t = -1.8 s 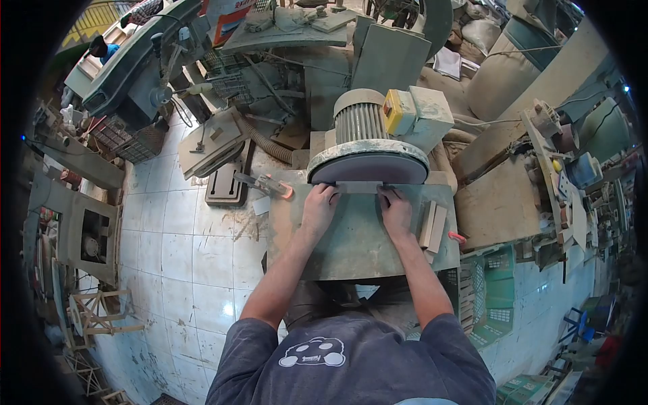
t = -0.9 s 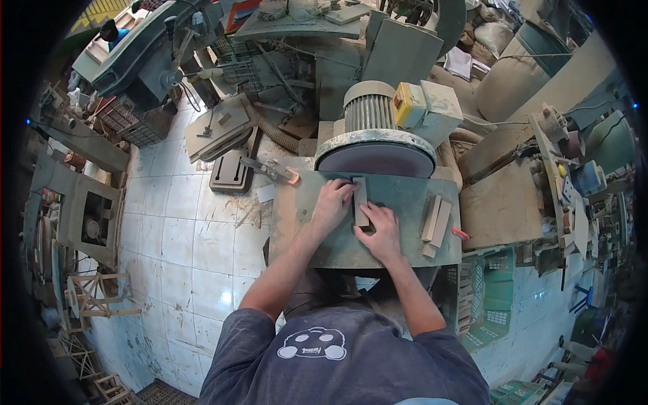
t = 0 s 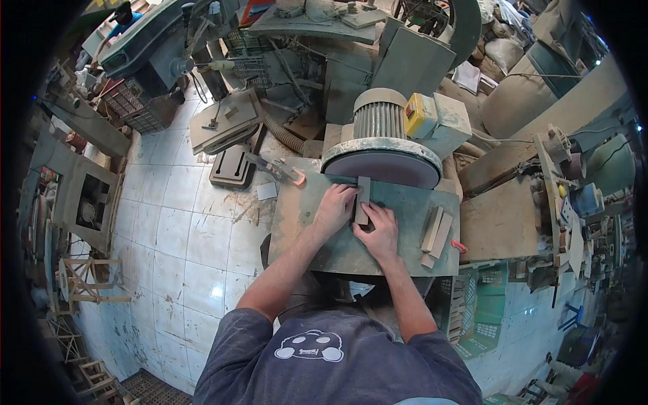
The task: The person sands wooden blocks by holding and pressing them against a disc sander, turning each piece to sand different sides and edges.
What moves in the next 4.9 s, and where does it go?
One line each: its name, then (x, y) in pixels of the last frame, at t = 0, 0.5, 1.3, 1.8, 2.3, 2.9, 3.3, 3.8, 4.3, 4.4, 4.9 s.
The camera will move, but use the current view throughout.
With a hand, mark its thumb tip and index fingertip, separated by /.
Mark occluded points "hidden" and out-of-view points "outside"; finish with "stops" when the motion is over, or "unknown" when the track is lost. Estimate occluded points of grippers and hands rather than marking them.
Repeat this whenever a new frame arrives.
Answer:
wooden block: (362, 200) (362, 200) (372, 187) (367, 184) (364, 186) (356, 183) (355, 207) (364, 203) (363, 200) (363, 200) (359, 216)
left hand: (350, 198)/(359, 189) (349, 199)/(357, 189) (349, 193)/(351, 185) (344, 189)/(344, 185) (341, 191)/(342, 186) (333, 187)/(334, 181) (337, 197)/(341, 189) (353, 197)/(362, 187) (352, 196)/(360, 186) (351, 196)/(359, 186) (352, 203)/(350, 188)
right hand: (355, 227)/(364, 204) (356, 227)/(363, 204) (394, 198)/(395, 191) (388, 194)/(389, 191) (386, 196)/(387, 192) (379, 193)/(379, 192) (362, 232)/(371, 215) (356, 229)/(365, 205) unknown

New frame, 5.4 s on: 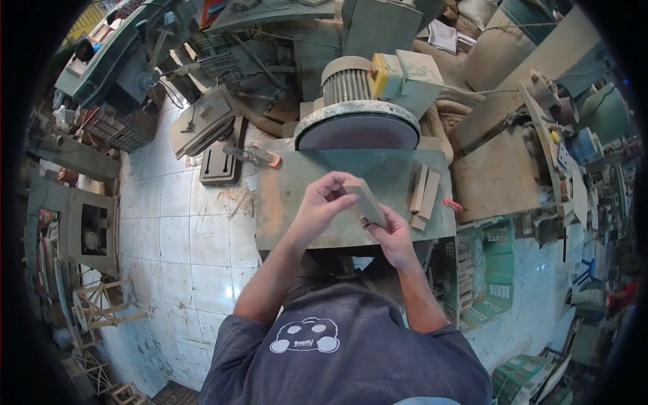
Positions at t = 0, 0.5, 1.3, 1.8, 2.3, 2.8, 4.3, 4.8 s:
wooden block: (366, 202) (376, 210) (409, 231) (462, 271) hidden hidden hidden hidden
wooden block: (419, 188) (419, 188) (419, 188) (419, 188) (419, 188) (419, 188) (345, 154) (338, 154)
left hand: (354, 197)/(355, 184) (352, 200)/(357, 185) (388, 235)/(396, 239) (379, 213)/(385, 206) (376, 214)/(383, 207) (376, 216)/(381, 210) (321, 163)/(320, 156) (314, 162)/(313, 157)
right hand: (368, 228)/(365, 204) (383, 231)/(394, 203) (427, 220)/(421, 209) (469, 284)/(467, 280) (448, 281)/(451, 280) (411, 206)/(430, 198) (368, 161)/(366, 152) (361, 160)/(360, 154)

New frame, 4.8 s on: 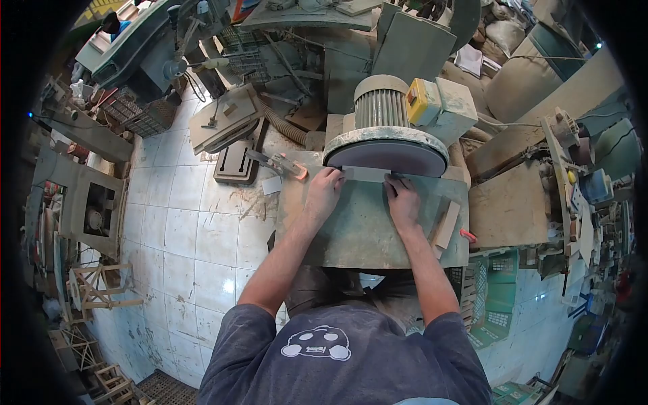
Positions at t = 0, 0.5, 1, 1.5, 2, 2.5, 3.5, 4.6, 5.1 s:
wooden block: (366, 174) (359, 188) (366, 193) (365, 191) (372, 197) (372, 176) (364, 174) (367, 191) (371, 194)
left hand: (341, 180)/(341, 176) (334, 185)/(336, 179) (354, 192)/(363, 181) (354, 191)/(362, 181) (354, 214)/(360, 197) (351, 183)/(351, 176) (342, 180)/(343, 175) (354, 189)/(361, 181) (352, 191)/(352, 180)
right hand: (388, 184)/(388, 177) (376, 208)/(380, 196) (360, 220)/(368, 197) (358, 218)/(367, 195) (385, 206)/(388, 191) (395, 187)/(395, 180) (386, 184)/(386, 177) (360, 219)/(367, 196) (388, 206)/(386, 197)

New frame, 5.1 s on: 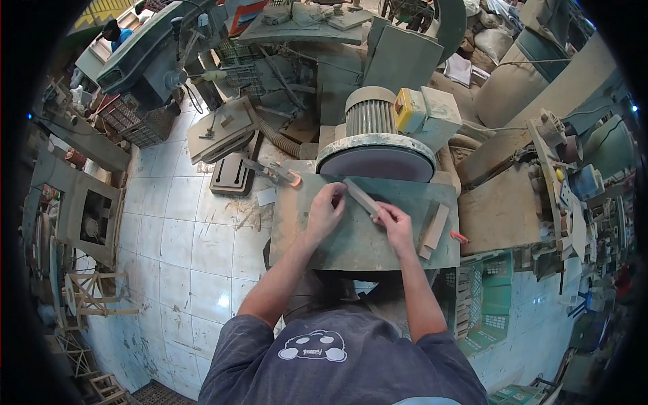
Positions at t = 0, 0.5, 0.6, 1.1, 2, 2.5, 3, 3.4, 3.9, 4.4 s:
wooden block: (362, 199) (367, 188) (367, 186) (362, 180) (354, 180) (357, 208) (358, 201) stops
left hand: (344, 197)/(343, 186) (348, 192)/(346, 183) (347, 191)/(345, 183) (341, 187)/(341, 181) (331, 187)/(332, 182) (345, 197)/(347, 191) (348, 199)/(352, 189) (347, 198)/(351, 187) (347, 198)/(351, 186) (351, 215)/(353, 198)
right hand: (379, 210)/(376, 202) (387, 195)/(390, 190) (386, 195)/(388, 188) (383, 190)/(384, 182) (376, 189)/(375, 182) (354, 235)/(361, 214) (352, 228)/(359, 205) (351, 225)/(358, 202) (351, 223)/(359, 200) (378, 207)/(378, 193)

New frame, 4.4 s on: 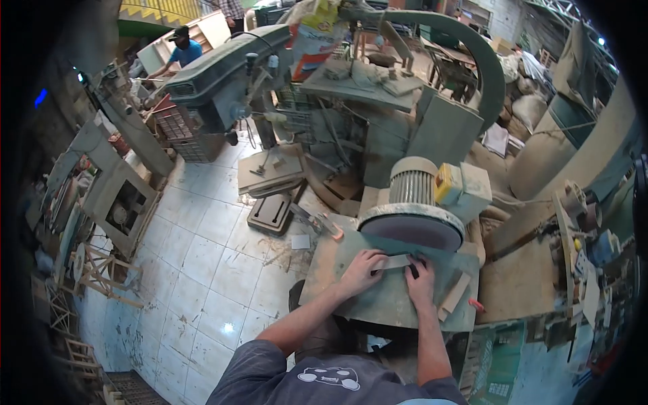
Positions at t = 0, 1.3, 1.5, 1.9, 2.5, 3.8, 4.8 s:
wooden block: (392, 262) (397, 244) (391, 243) (391, 262) (390, 258) (397, 244) (394, 243)
left hand: (383, 273)/(387, 258) (375, 247)/(377, 245) (366, 246)/(370, 243) (375, 252)/(379, 246) (380, 255)/(388, 247) (377, 247)/(378, 242) (372, 247)/(373, 243)
right hand: (407, 269)/(410, 257) (416, 255)/(418, 249) (410, 254)/(412, 248) (390, 286)/(399, 280) (379, 280)/(389, 261) (415, 254)/(416, 249) (411, 254)/(412, 250)

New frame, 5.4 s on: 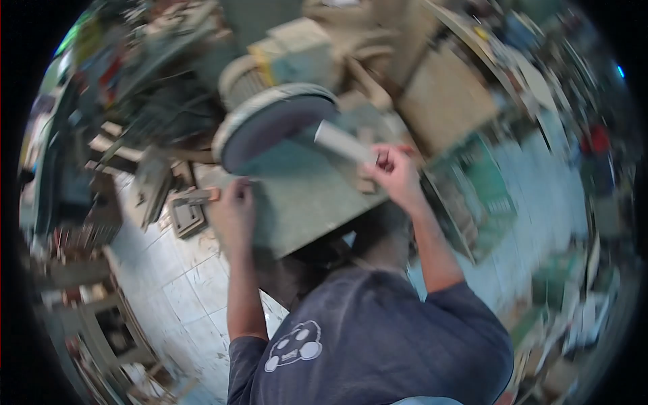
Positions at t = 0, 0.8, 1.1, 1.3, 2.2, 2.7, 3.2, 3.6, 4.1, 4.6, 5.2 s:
wooden block: (345, 145) (433, 223) hidden hidden hidden hidden hidden hidden hidden hidden hidden
wooden block: (366, 138) (366, 138) (366, 138) (366, 138) (274, 174) (274, 168) (272, 152) (262, 157) (268, 154) (265, 168) (272, 171)
left hand: (247, 184)/(246, 180) (244, 186)/(245, 179) (242, 186)/(243, 180) (243, 190)/(245, 181) (255, 194)/(252, 184) (255, 184)/(252, 178) (253, 173)/(250, 167) (245, 177)/(243, 172) (249, 174)/(247, 170) (243, 184)/(242, 177) (261, 178)/(260, 164)
right hand: (368, 167)/(373, 153) (437, 233)/(443, 232) (406, 184)/(414, 172) (364, 175)/(380, 161) (296, 182)/(294, 168) (296, 171)/(295, 158) (293, 149)/(289, 142) (285, 153)/(281, 146) (290, 150)/(286, 143) (286, 175)/(287, 161) (278, 200)/(273, 176)

